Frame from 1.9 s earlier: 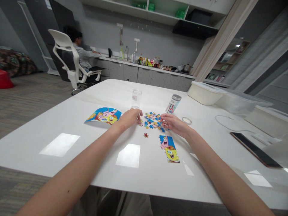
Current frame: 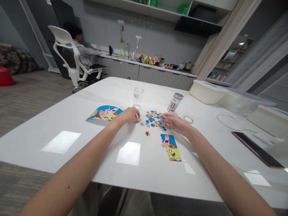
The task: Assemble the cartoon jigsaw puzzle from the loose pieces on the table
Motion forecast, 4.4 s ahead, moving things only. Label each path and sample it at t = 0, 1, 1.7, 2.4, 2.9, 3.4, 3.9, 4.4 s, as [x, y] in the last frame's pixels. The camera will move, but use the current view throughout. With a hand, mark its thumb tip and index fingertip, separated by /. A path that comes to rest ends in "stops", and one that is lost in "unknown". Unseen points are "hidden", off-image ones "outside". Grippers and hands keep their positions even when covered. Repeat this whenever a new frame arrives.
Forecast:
left hand: [138, 122]/[139, 120] [137, 122]/[136, 122] [144, 123]/[141, 121] [146, 116]/[148, 117] [146, 119]/[144, 121] [145, 116]/[143, 117] [145, 118]/[140, 120] [148, 122]/[150, 120]
right hand: [161, 118]/[163, 117] [168, 114]/[167, 113] [165, 120]/[165, 120] [159, 122]/[154, 120] [159, 122]/[155, 122] [160, 122]/[155, 122] stops

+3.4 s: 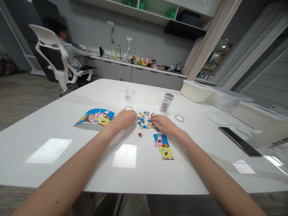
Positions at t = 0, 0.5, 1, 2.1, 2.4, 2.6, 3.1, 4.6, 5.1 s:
red puzzle piece: [140, 134] [140, 134] [140, 134] [140, 134] [140, 134] [140, 134] [140, 134] [143, 127] [141, 127]
left hand: [137, 118]/[136, 119] [137, 119]/[133, 122] [141, 123]/[143, 121] [142, 123]/[144, 123] [140, 123]/[141, 125] [141, 123]/[143, 126] [141, 123]/[141, 123] [143, 125]/[142, 123] [140, 123]/[140, 121]
right hand: [153, 122]/[148, 123] [154, 122]/[151, 122] [153, 122]/[150, 121] [154, 120]/[152, 121] [155, 120]/[154, 118] [153, 121]/[151, 118] [152, 120]/[151, 116] [153, 123]/[150, 117] [149, 124]/[148, 115]

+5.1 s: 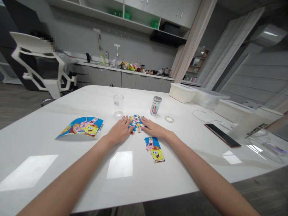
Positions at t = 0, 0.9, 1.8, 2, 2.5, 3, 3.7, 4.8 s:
pile of loose puzzle pieces: [136, 124] [138, 125] [139, 126] [141, 127] [142, 127] [141, 128] [143, 129] [140, 132]
left hand: [131, 129]/[131, 126] [131, 122]/[136, 117] [132, 118]/[136, 118] [135, 119]/[138, 120] [134, 121]/[137, 121] [136, 121]/[137, 117] [138, 125]/[137, 119] [138, 126]/[137, 120]
right hand: [140, 128]/[139, 120] [144, 118]/[142, 114] [144, 119]/[140, 118] [145, 119]/[141, 120] [148, 120]/[146, 119] [150, 117]/[148, 119] [152, 120]/[150, 120] [147, 126]/[148, 125]

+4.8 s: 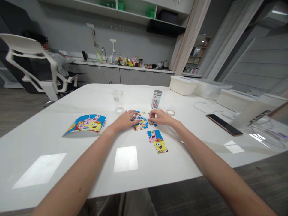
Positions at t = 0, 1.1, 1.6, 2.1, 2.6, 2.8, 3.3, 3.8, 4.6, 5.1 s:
pink and blue puzzle piece: [151, 116] [144, 116] [144, 116] [144, 115] [145, 116] [144, 115] [145, 115] [145, 116] [145, 117] [146, 118]
left hand: [140, 120]/[138, 114] [145, 119]/[143, 114] [145, 118]/[144, 116] [146, 118]/[143, 115] [146, 119]/[144, 117] [145, 118]/[143, 116] [145, 118]/[143, 117] [146, 120]/[145, 117] stops
right hand: [148, 120]/[150, 119] [146, 121]/[145, 116] [147, 120]/[146, 115] [148, 120]/[146, 115] [147, 118]/[146, 116] [147, 122]/[146, 117] stops

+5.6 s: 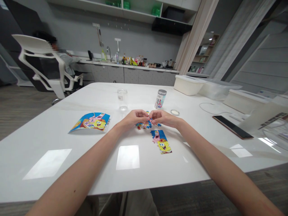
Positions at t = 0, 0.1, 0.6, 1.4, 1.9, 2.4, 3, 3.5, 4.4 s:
pink and blue puzzle piece: [149, 118] [150, 119] [150, 119] [150, 121] [148, 123] [148, 135] [149, 140] [151, 141] [149, 142]
left hand: [151, 120]/[149, 118] [151, 119]/[149, 118] [151, 122]/[149, 118] [151, 122]/[149, 120] [149, 123]/[148, 123] [150, 135]/[146, 132] [148, 139]/[150, 138] [149, 140]/[149, 139] [149, 142]/[148, 140]
right hand: [152, 124]/[151, 119] [152, 124]/[151, 119] [152, 124]/[153, 119] [151, 123]/[151, 120] [151, 117]/[151, 118] [151, 116]/[152, 117] [150, 117]/[151, 118] [151, 117]/[152, 119] [152, 119]/[152, 121]

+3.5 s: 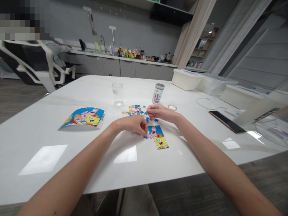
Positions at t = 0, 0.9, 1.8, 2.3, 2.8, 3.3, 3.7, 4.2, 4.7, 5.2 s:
left hand: [146, 136]/[146, 135] [145, 138]/[145, 137] [143, 137]/[143, 135] [143, 133]/[142, 132] [144, 132]/[145, 132] [143, 131]/[146, 132] [143, 131]/[147, 130] [146, 130]/[149, 131] stops
right hand: [147, 113]/[148, 114] [149, 115]/[148, 117] [154, 116]/[153, 117] [155, 116]/[154, 116] [154, 118]/[153, 117] [154, 118]/[153, 117] [154, 118]/[153, 117] [154, 118]/[153, 117] [154, 117]/[154, 116] [156, 138]/[158, 136]

